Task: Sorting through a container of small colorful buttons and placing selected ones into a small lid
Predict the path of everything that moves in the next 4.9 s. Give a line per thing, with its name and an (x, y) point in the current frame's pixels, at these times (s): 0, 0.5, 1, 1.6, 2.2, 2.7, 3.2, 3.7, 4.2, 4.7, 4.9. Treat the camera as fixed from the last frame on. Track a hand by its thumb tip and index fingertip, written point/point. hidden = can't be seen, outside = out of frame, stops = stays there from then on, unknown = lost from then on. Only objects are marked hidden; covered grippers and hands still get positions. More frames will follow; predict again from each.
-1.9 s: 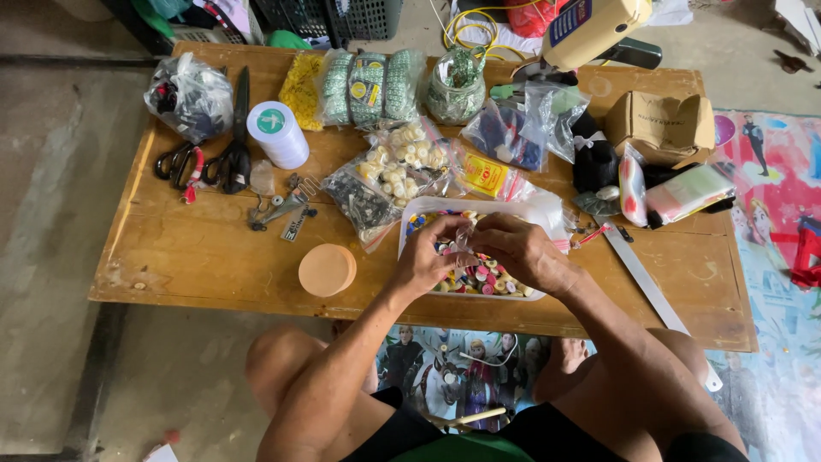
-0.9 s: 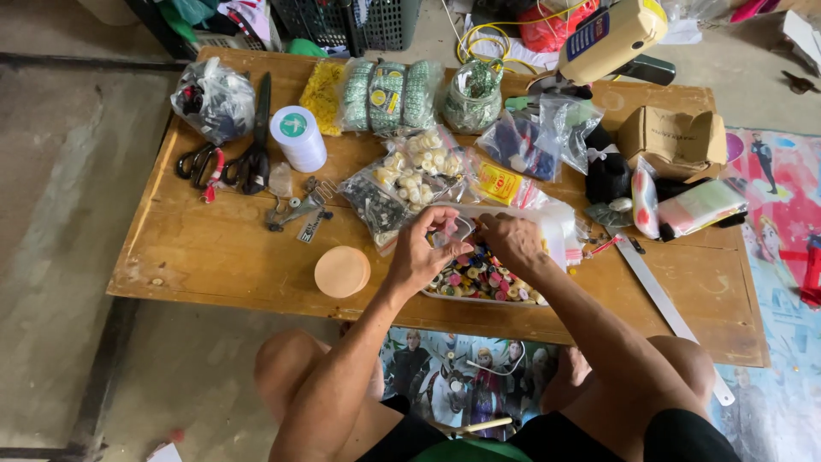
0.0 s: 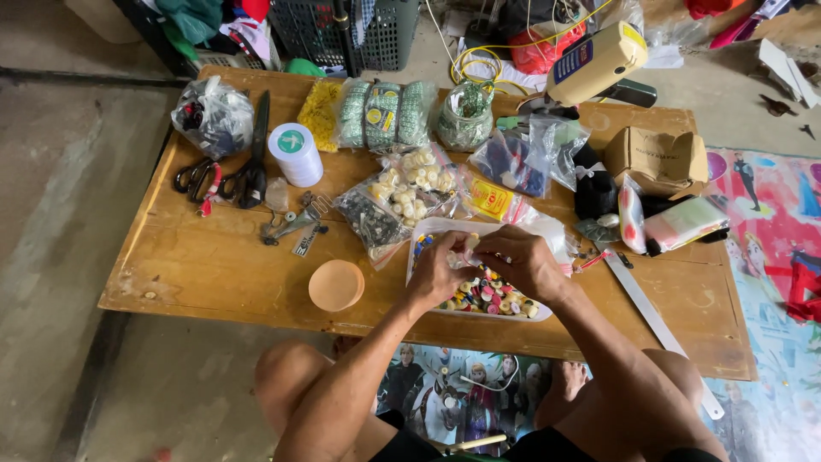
small clear zip bag of buttons: (464, 254) (459, 244) (448, 242) (435, 232) (433, 236) (457, 248) (470, 255) (463, 248) (468, 254) stops
left hand: (483, 274)/(474, 247) (477, 260)/(464, 233) (468, 257)/(457, 230) (456, 249)/(439, 217) (454, 252)/(441, 221) (476, 268)/(464, 235) (487, 277)/(481, 243) (484, 267)/(474, 234) (486, 275)/(478, 243) (488, 277)/(482, 245) (489, 277)/(483, 247)
right hand: (477, 256)/(473, 250) (496, 243)/(493, 237) (489, 244)/(492, 241) (448, 273)/(443, 264) (456, 267)/(450, 267) (495, 267)/(495, 256) (483, 255)/(475, 241) (514, 266)/(510, 264) (525, 276)/(516, 275) (518, 283)/(518, 280) (512, 269)/(507, 261)

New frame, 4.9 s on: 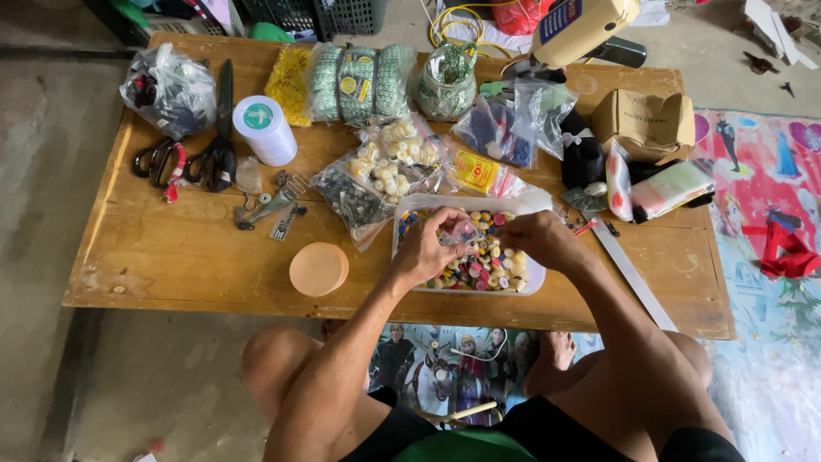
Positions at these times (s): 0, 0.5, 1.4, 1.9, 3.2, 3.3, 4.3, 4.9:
small clear zip bag of buttons: (458, 234) (470, 240) (468, 238) (474, 237) (474, 236) (479, 239) (477, 247) (469, 246)
left hand: (477, 254)/(470, 223) (486, 262)/(477, 229) (486, 258)/(476, 226) (487, 257)/(480, 230) (487, 255)/(486, 220) (494, 261)/(494, 224) (468, 229)/(478, 230) (471, 228)/(472, 229)
right hand: (500, 243)/(495, 235) (496, 233)/(490, 223) (508, 244)/(505, 225) (495, 235)/(486, 223) (505, 233)/(501, 229) (495, 237)/(491, 230) (490, 234)/(489, 228) (481, 235)/(482, 231)

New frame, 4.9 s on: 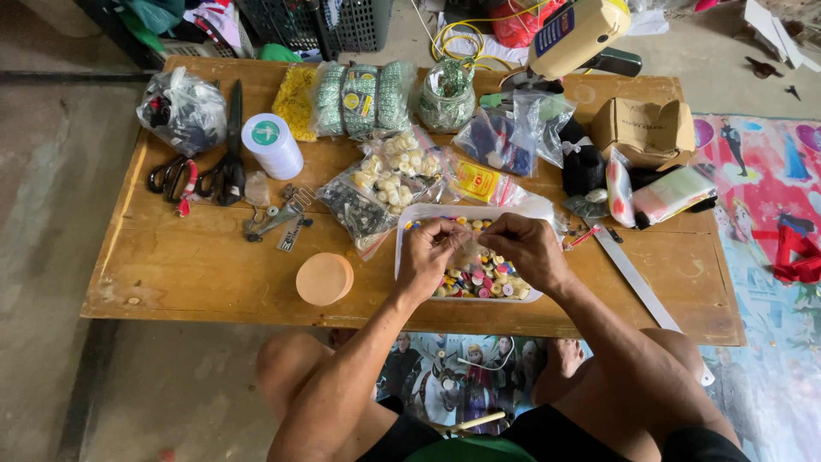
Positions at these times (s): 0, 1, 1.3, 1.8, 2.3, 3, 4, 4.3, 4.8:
small clear zip bag of buttons: (467, 252) (458, 259) (434, 207) (403, 155) stops
small clear zip bag: hidden hidden hidden hidden hidden (559, 207) (454, 230) (460, 230) (470, 235)
left hand: (471, 235)/(472, 236) (463, 243)/(459, 245) (417, 214)/(416, 210) (408, 218)/(413, 211) (426, 222)/(433, 215) (441, 226)/(446, 219) (456, 225)/(460, 225) (459, 231)/(458, 234) (469, 228)/(470, 233)
right hand: (481, 241)/(481, 238) (464, 243)/(463, 239) (455, 195)/(450, 194) (459, 152)/(456, 144) (546, 228)/(561, 227) (570, 205)/(571, 202) (536, 221)/(535, 222) (597, 213)/(598, 222) (485, 251)/(486, 225)

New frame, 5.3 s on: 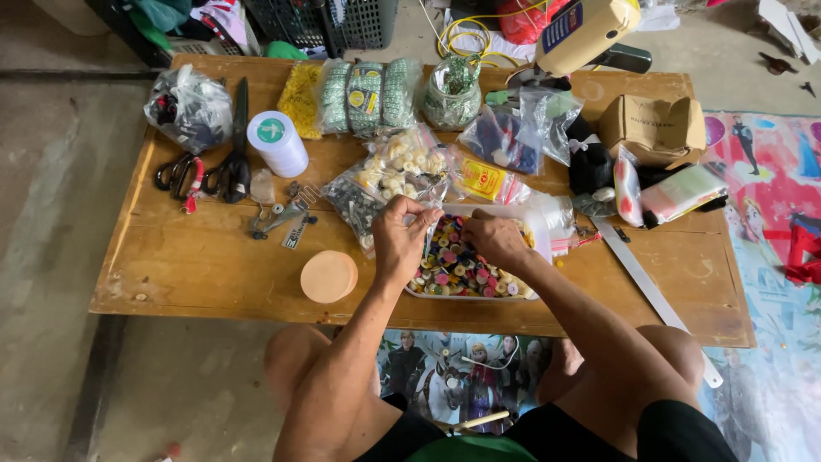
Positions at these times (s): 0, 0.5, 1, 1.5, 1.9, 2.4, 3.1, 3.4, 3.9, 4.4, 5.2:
small clear zip bag: (430, 226) (444, 225) (484, 236) (478, 243) (481, 243) (479, 242) (481, 245) (483, 248) (475, 252) (469, 250) (446, 230)
spare empty clear zip bag: (467, 221) (537, 206) hidden hidden hidden hidden hidden hidden hidden hidden hidden
left hand: (447, 212)/(435, 217) (462, 220)/(444, 224) (504, 254)/(484, 247) (502, 269)/(491, 229) (495, 264)/(481, 231) (493, 253)/(478, 230) (490, 263)/(488, 242) (493, 270)/(488, 242) (495, 271)/(495, 244) (489, 256)/(493, 237) (465, 237)/(449, 212)
right hand: (462, 234)/(466, 232) (547, 214)/(550, 208) (504, 246)/(499, 226) (485, 250)/(486, 246) (484, 256)/(479, 247) (483, 250)/(480, 240) (481, 250)/(477, 244) (477, 258)/(475, 250) (479, 263)/(477, 260) (480, 253)/(474, 244) (489, 283)/(486, 269)

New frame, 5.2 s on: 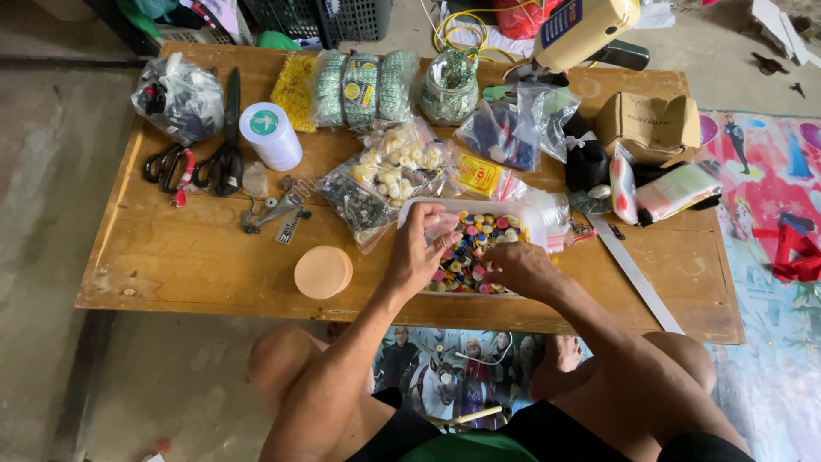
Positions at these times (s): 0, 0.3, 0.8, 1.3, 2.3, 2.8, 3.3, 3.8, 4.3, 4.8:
small clear zip bag: (441, 227) (439, 230) (444, 237) (448, 240) (462, 235) (446, 229) (448, 232) (447, 233) (462, 241) (472, 249)
left hand: (461, 234)/(444, 209) (457, 239)/(445, 212) (466, 250)/(457, 222) (469, 256)/(462, 229) (485, 254)/(473, 222) (468, 239)/(455, 209) (472, 244)/(462, 215) (469, 245)/(460, 216) (484, 253)/(474, 225) (491, 269)/(489, 233)
right hand: (483, 281)/(480, 266) (478, 246)/(474, 230) (521, 269)/(502, 262) (504, 266)/(488, 257) (508, 235)/(503, 230) (532, 212)/(525, 183) (530, 272)/(516, 271) (521, 279)/(511, 276) (512, 250)/(509, 239) (488, 244)/(494, 247)

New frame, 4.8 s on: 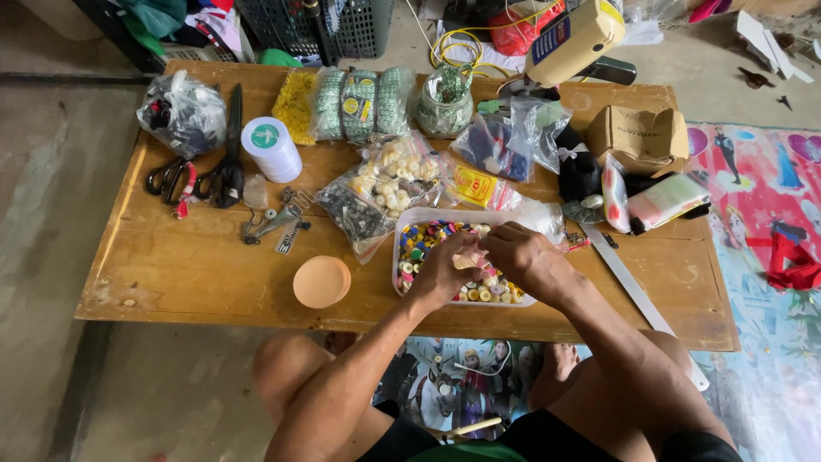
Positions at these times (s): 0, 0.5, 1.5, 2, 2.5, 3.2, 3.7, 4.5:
small clear zip bag: (470, 257) (471, 253) (453, 238) (454, 238) (454, 240) (461, 242) (452, 239) (454, 241)
left hand: (488, 277)/(486, 242) (489, 274)/(487, 242) (473, 250)/(466, 220) (474, 255)/(467, 223) (474, 257)/(468, 226) (475, 253)/(477, 227) (465, 243)/(463, 214) (468, 250)/(465, 222)
right hand: (485, 252)/(491, 255) (484, 252)/(485, 250) (489, 283)/(480, 268) (493, 284)/(485, 270) (490, 272)/(481, 266) (501, 233)/(495, 221) (489, 280)/(485, 280) (494, 260)/(492, 250)

